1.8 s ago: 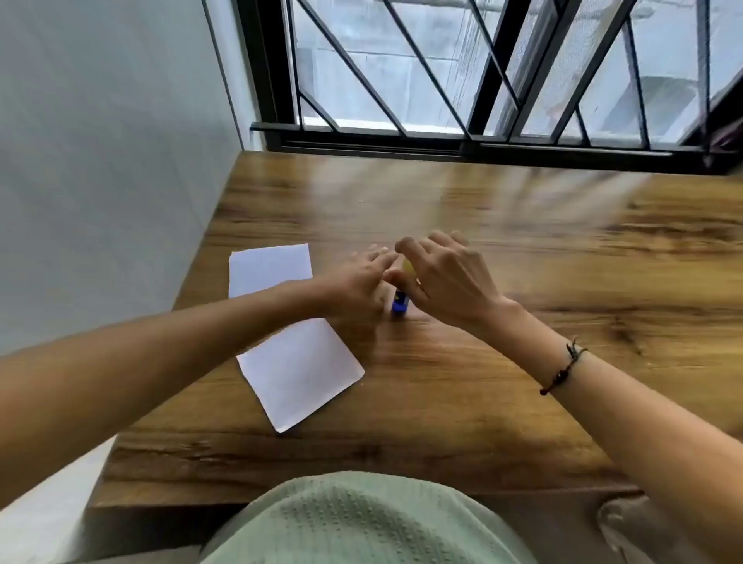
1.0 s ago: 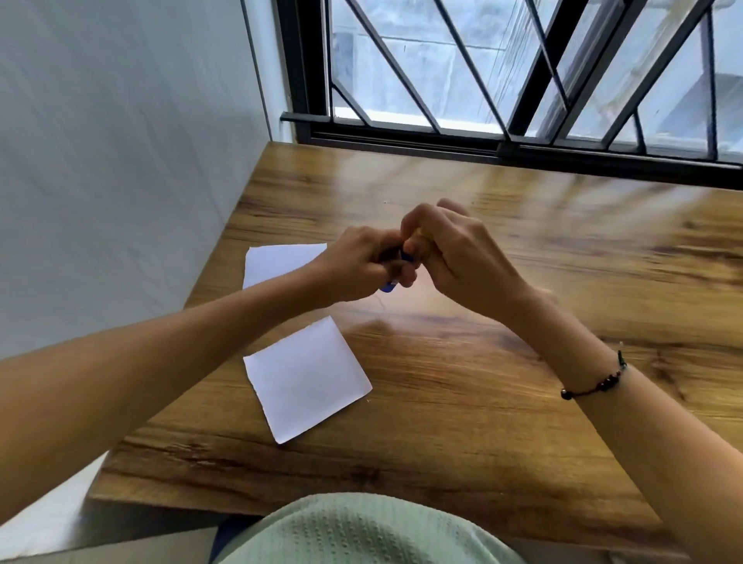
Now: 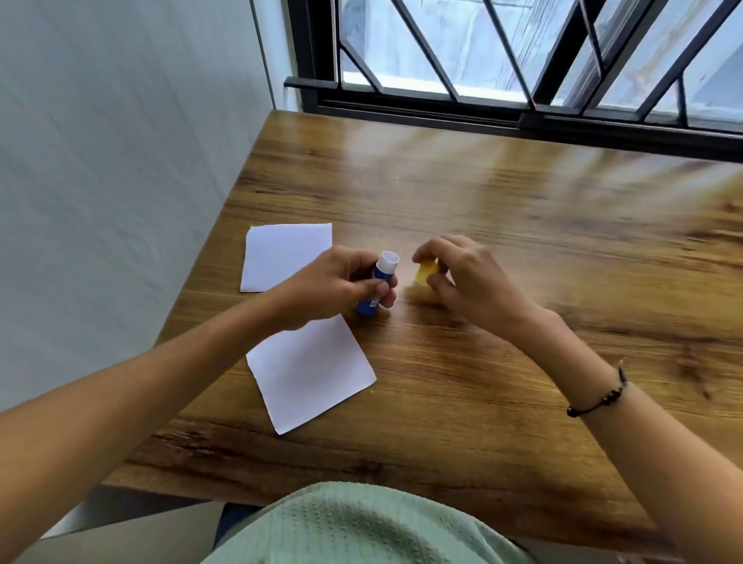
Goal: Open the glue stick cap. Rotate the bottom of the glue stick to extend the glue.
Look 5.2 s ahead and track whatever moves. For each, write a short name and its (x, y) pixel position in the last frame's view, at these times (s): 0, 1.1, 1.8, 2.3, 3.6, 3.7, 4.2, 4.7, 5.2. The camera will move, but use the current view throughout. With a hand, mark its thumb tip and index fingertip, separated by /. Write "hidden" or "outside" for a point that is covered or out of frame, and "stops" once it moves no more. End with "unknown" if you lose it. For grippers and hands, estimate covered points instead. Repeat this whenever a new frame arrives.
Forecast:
blue glue stick: (378, 283) (405, 278) (400, 279) (396, 281) (389, 290) stops
left hand: (385, 287)/(399, 283) (415, 264)/(424, 254) (409, 263)/(416, 251) (405, 264)/(413, 254) (398, 275)/(408, 264) (398, 278)/(407, 265) (400, 275)/(412, 267) (397, 278)/(410, 266) (395, 278)/(407, 271)
right hand: (435, 273)/(417, 256) (417, 302)/(395, 292) (403, 314)/(396, 288) (403, 313)/(394, 292) (399, 322)/(385, 301) (402, 323)/(387, 305) (402, 321)/(385, 310) (402, 319)/(379, 314) (405, 321)/(375, 323)

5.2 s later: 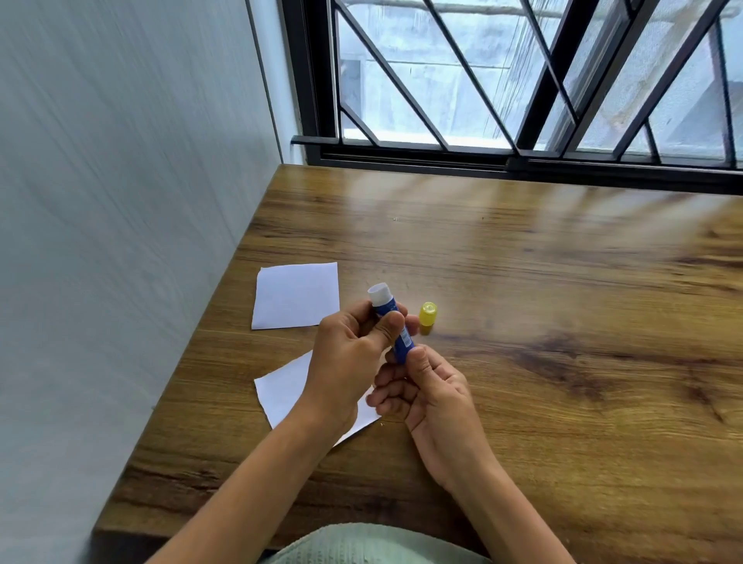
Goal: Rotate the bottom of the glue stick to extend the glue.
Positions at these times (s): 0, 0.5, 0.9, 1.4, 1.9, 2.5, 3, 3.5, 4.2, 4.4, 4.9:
blue glue stick: (392, 322) (394, 322) (391, 324) (391, 320) (395, 320) (394, 322) (390, 321) (389, 319) (390, 322) (388, 319) (406, 263)
left hand: (399, 309)/(410, 301) (399, 307)/(409, 296) (400, 310)/(407, 299) (400, 310)/(407, 298) (407, 308)/(414, 300) (405, 310)/(414, 302) (399, 311)/(409, 302) (399, 311)/(408, 299) (400, 312)/(407, 303) (399, 310)/(407, 300) (324, 311)/(338, 282)
right hand: (411, 349)/(381, 353) (410, 345)/(376, 364) (410, 348)/(385, 351) (399, 351)/(382, 344) (405, 348)/(381, 345) (416, 342)/(380, 360) (401, 346)/(377, 345) (397, 350)/(382, 338) (402, 348)/(378, 346) (399, 345)/(379, 331) (412, 265)/(418, 259)

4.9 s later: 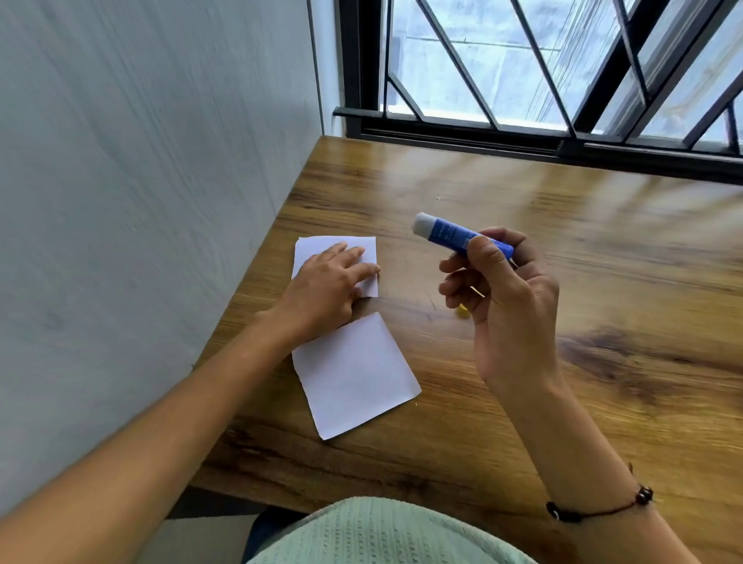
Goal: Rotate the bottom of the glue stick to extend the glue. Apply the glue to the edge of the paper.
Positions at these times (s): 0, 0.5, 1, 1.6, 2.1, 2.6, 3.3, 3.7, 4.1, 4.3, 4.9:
blue glue stick: (463, 238) (458, 205) (397, 195) (396, 207) (399, 217) (409, 237) (426, 242) (434, 225) (416, 216) (409, 211) (408, 219)
white paper square: (336, 266) (357, 265) (364, 267) (369, 266) (368, 267) (369, 267) (375, 266) (381, 274) stops
left hand: (363, 286)/(378, 258) (391, 281)/(406, 248) (395, 276)/(385, 243) (390, 277)/(388, 239) (389, 277)/(387, 239) (389, 275)/(385, 236) (367, 257)/(368, 243) (371, 261)/(360, 248) (390, 268)/(396, 248) (385, 275)/(395, 251) (395, 281)/(385, 259)
right hand: (469, 241)/(477, 235) (455, 190)/(463, 193) (393, 200)/(397, 183) (393, 212)/(395, 189) (396, 223)/(399, 201) (405, 243)/(407, 219) (420, 245)/(423, 223) (425, 229)/(432, 208) (410, 217)/(417, 199) (404, 214)/(411, 196) (404, 223)/(409, 204)

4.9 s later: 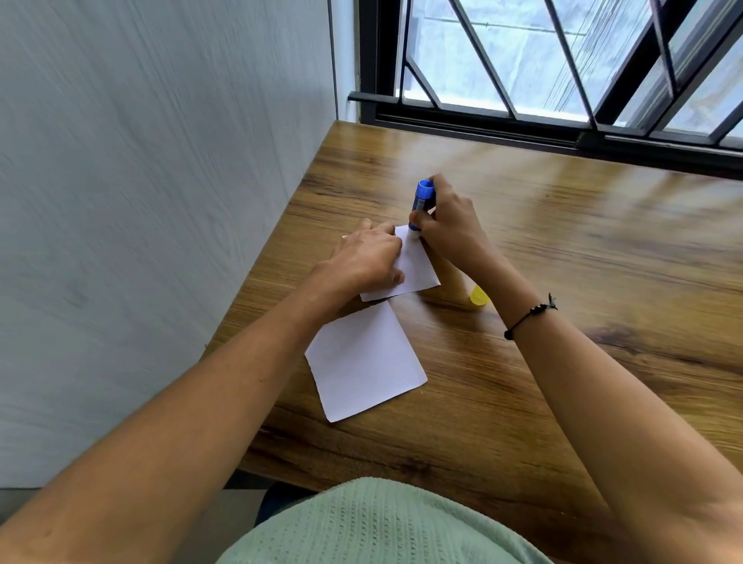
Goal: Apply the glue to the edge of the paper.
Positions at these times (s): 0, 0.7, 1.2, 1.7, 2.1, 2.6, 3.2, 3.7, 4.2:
blue glue stick: (420, 208) (441, 239) (456, 232) (456, 219) (435, 214) (428, 213) (431, 223) (437, 245) (448, 253)
left hand: (405, 270)/(395, 248) (408, 265)/(389, 248) (413, 253)/(383, 236) (414, 248)/(388, 242) (414, 267)/(407, 254) (417, 271)/(408, 255) (417, 272)/(406, 259) (417, 265)/(400, 250) (416, 252)/(394, 237)
right hand: (416, 212)/(422, 193) (435, 244)/(437, 220) (448, 232)/(455, 207) (446, 221)/(455, 200) (428, 216)/(437, 194) (423, 217)/(431, 198) (424, 228)/(431, 206) (429, 251)/(433, 224) (439, 256)/(443, 231)

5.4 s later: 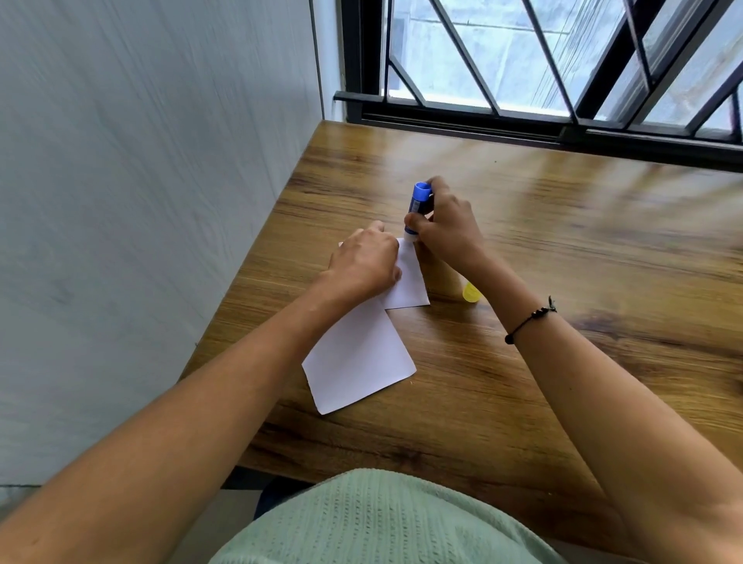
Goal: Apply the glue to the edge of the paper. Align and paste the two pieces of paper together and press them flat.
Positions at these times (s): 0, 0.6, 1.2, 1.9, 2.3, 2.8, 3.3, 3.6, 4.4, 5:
blue glue stick: (418, 212) (417, 226) (422, 262) (456, 234) (465, 236) (470, 235) (457, 245) stops
white paper square: (382, 274) (383, 274) (384, 274) (385, 274) (384, 274) (384, 274) (385, 273) (384, 275) (377, 274) (357, 303)
white paper square: (356, 357) (356, 357) (356, 357) (356, 357) (356, 357) (356, 357) (356, 357) (356, 357) (351, 354) (421, 320)
left hand: (400, 265)/(391, 252) (402, 266)/(389, 252) (403, 266)/(386, 252) (409, 286)/(387, 261) (408, 286)/(390, 253) (407, 288)/(389, 251) (408, 286)/(391, 245) (397, 283)/(389, 248) (371, 280)/(389, 247) (354, 290)/(382, 280)
right hand: (409, 214)/(419, 193) (408, 231)/(416, 208) (414, 267)/(419, 240) (437, 248)/(448, 225) (454, 245)/(453, 217) (460, 240)/(466, 231) (450, 253)/(462, 233) (458, 239)/(483, 209) (362, 296)/(373, 289) (462, 268)/(460, 279)

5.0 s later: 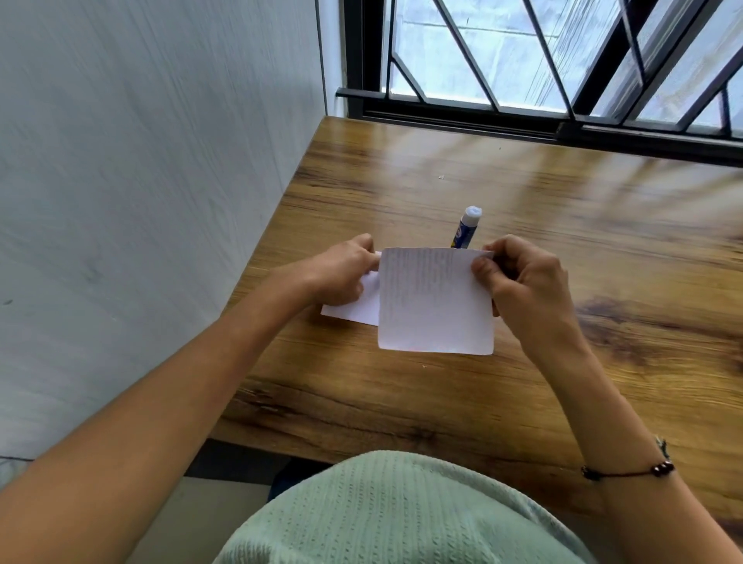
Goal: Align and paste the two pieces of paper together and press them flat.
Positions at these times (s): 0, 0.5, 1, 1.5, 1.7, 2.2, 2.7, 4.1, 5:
white paper square: (368, 291) (367, 328) (366, 328) (366, 328) (366, 328) (366, 328) hidden hidden hidden
white paper square: (437, 301) (433, 307) (380, 313) (369, 315) (368, 315) (368, 319) (363, 322) stops
left hand: (364, 279)/(391, 269) (353, 320)/(397, 318) (302, 299)/(308, 266) (320, 309)/(318, 269) (320, 313)/(317, 275) (334, 323)/(318, 276) (342, 348)/(325, 282) (427, 306)/(398, 257) (359, 323)/(348, 271)
right hand: (473, 253)/(472, 263) (463, 261)/(459, 271) (404, 264)/(404, 273) (387, 263)/(386, 273) (384, 265)/(383, 275) (386, 270)/(389, 264) (330, 323)/(326, 282) (367, 326)/(381, 265) (362, 319)/(356, 275)

